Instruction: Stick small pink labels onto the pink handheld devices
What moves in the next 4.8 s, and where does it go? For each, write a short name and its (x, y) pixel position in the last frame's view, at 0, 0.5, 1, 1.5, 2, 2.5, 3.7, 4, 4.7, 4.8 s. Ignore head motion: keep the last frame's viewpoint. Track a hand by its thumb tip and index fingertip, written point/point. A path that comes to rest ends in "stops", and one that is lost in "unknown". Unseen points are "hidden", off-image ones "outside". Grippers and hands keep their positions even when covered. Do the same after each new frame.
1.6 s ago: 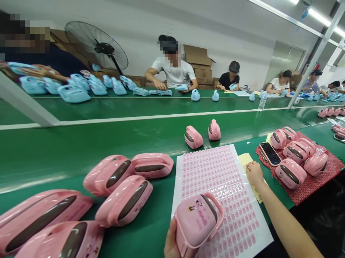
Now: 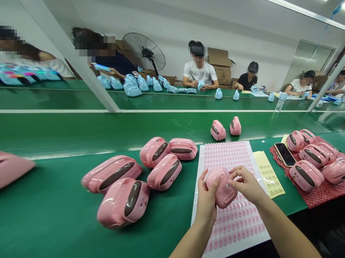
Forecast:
pink handheld device with handle: (221, 187) (219, 187) (217, 186) (216, 185) (216, 185) (216, 185) (212, 187) (207, 192) (204, 194) (204, 194)
left hand: (218, 173)/(208, 169) (216, 174)/(205, 172) (215, 174)/(203, 172) (215, 173)/(202, 172) (211, 172)/(201, 173) (213, 172)/(202, 172) (206, 181)/(204, 171) (194, 183)/(198, 174) (188, 189)/(196, 180) (187, 189)/(200, 179)
right hand: (227, 182)/(229, 184) (225, 183)/(225, 184) (226, 186)/(225, 192) (224, 187)/(226, 192) (223, 182)/(227, 180) (222, 184)/(226, 182) (268, 154)/(268, 159) (270, 163)/(269, 162) (266, 226)/(257, 224) (265, 228)/(257, 231)

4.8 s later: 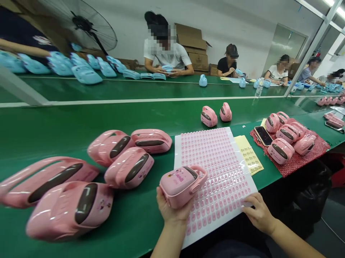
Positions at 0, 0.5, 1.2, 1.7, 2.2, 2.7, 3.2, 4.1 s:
pink handheld device with handle: (181, 186) (195, 184) (194, 185) (201, 191) (196, 189) (192, 187) (180, 183) (208, 204)
left hand: (159, 184)/(176, 172) (176, 188)/(193, 170) (174, 189)/(195, 169) (190, 187)/(204, 172) unknown
right hand: (246, 204)/(239, 208) (206, 179)/(207, 184) (204, 179)/(206, 172) (232, 175)/(230, 165) (243, 204)/(235, 200) (241, 214)/(235, 200) (239, 191)/(233, 189) (232, 186)/(232, 188)

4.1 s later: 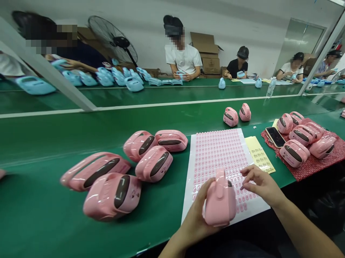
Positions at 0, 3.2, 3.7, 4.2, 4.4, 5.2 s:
pink handheld device with handle: (220, 201) (219, 113) stops
pink handheld device with handle: (245, 113) (258, 112) (227, 163) (209, 172) (209, 175) (208, 171)
right hand: (242, 185)/(243, 187) (261, 113)/(261, 114) (233, 164)/(226, 173) (262, 149)/(259, 148) (261, 150)/(257, 150) (253, 150)/(254, 153)

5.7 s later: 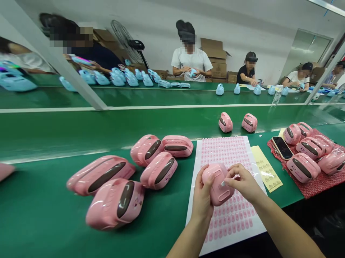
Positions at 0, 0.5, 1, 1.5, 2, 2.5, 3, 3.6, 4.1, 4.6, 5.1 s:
pink handheld device with handle: (218, 183) (215, 181) (208, 186) (202, 193) (206, 194) (216, 200) (217, 200) (215, 201) (214, 199) (229, 215) (234, 216)
left hand: (213, 172)/(208, 167) (213, 170)/(206, 166) (193, 182)/(196, 169) (184, 195)/(194, 181) (190, 198)/(206, 179) (200, 201)/(216, 184) (202, 199)/(219, 185) (202, 201)/(218, 188) (202, 200)/(218, 184) (233, 235)/(224, 191) (231, 233)/(230, 196)
right hand: (223, 181)/(226, 182) (225, 179)/(222, 181) (264, 154)/(265, 159) (250, 218)/(246, 202) (246, 209)/(245, 209) (225, 199)/(228, 205) (227, 198)/(234, 183) (246, 212)/(244, 196) (250, 223)/(244, 220) (243, 204)/(245, 202) (236, 210)/(238, 211)

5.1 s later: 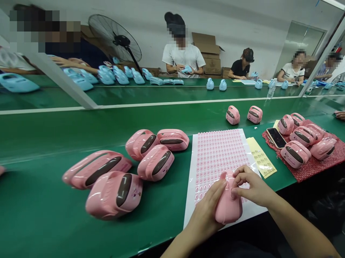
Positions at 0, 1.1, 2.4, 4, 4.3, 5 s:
pink handheld device with handle: (229, 200) (227, 201) (220, 116) stops
pink handheld device with handle: (172, 140) (172, 140) (172, 140) (212, 182) (217, 180) (215, 178)
right hand: (231, 194)/(232, 195) (230, 189)/(231, 169) (191, 122)/(191, 119) (255, 148)/(257, 153) (223, 175)/(227, 176) (220, 177)/(221, 180)

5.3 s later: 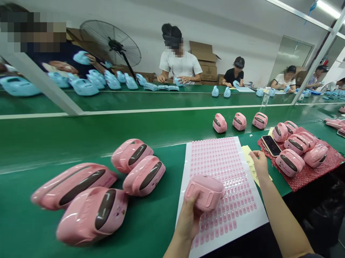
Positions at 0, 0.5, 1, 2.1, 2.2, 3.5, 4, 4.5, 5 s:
pink handheld device with handle: (204, 192) (194, 194) (188, 193) (206, 206) (206, 206) (192, 204) (206, 209) (218, 217) (218, 217)
left hand: (199, 186)/(198, 179) (176, 200)/(183, 180) (171, 199)/(185, 180) (187, 219)/(207, 198) (187, 219)/(208, 198) (172, 218)/(195, 192) (206, 237)/(187, 193) (211, 237)/(214, 200) (209, 235)/(215, 198)
right hand: (248, 153)/(248, 156) (246, 170)/(246, 162) (239, 224)/(231, 225) (216, 201)/(219, 207) (217, 201)/(220, 206) (235, 229)/(229, 225) (238, 209)/(239, 209) (221, 211)/(222, 210) (222, 207)/(223, 209)

